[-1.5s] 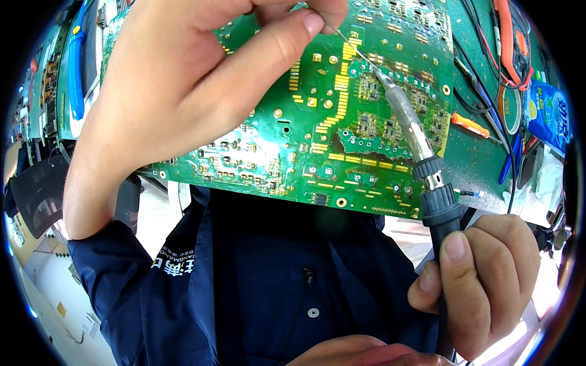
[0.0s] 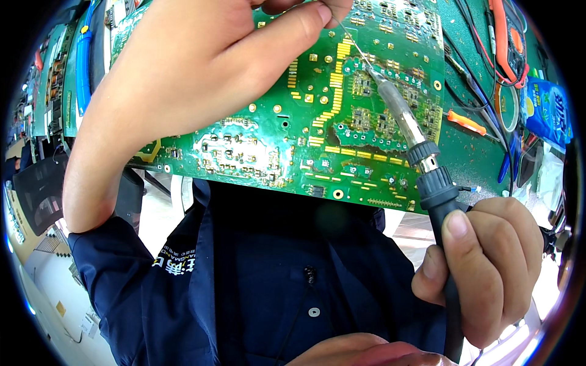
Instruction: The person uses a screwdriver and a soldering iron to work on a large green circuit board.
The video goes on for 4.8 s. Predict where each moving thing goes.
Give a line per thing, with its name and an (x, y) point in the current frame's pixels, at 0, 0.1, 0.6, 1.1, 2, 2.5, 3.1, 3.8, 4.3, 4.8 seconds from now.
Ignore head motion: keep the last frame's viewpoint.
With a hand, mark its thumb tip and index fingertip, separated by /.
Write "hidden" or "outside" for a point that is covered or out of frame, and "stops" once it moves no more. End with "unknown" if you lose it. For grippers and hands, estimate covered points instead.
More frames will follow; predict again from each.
soldering iron: (430, 176) (430, 176) (430, 177) (424, 175) (428, 170) (419, 175) (418, 174) (443, 169) (437, 168) (430, 171)
solder wire: (341, 26) (339, 25) (346, 30) (269, 54) stops
left hand: (318, 10)/(323, 21) (316, 11)/(318, 19) (316, 15)/(321, 21) (266, 66)/(286, 31) unknown
right hand: (431, 241)/(458, 206) (428, 244)/(458, 206) (432, 243)/(457, 205) (429, 246)/(447, 214) (442, 234)/(455, 201) (416, 236)/(435, 208) (415, 234)/(431, 209) (463, 242)/(479, 196) (448, 231)/(470, 202) (446, 231)/(457, 206)

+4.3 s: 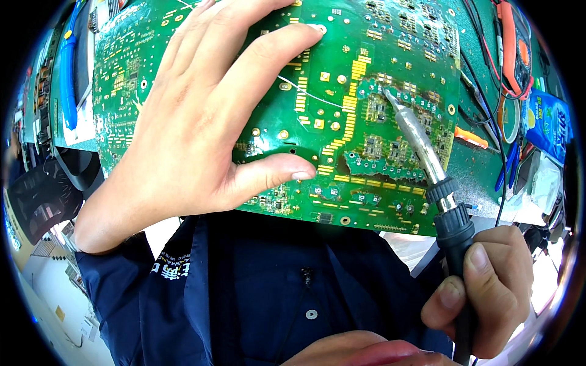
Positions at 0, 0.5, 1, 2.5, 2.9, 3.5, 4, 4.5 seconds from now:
soldering iron: (447, 207) (439, 209) (439, 207) (436, 201) (430, 212) (430, 210) (427, 211) (432, 208)
right hand: (449, 265)/(473, 248) (448, 265)/(462, 249) (446, 268)/(467, 248) (443, 260)/(459, 237) (432, 269)/(444, 247) (437, 268)/(443, 240) (428, 277)/(452, 242) (433, 276)/(460, 237)

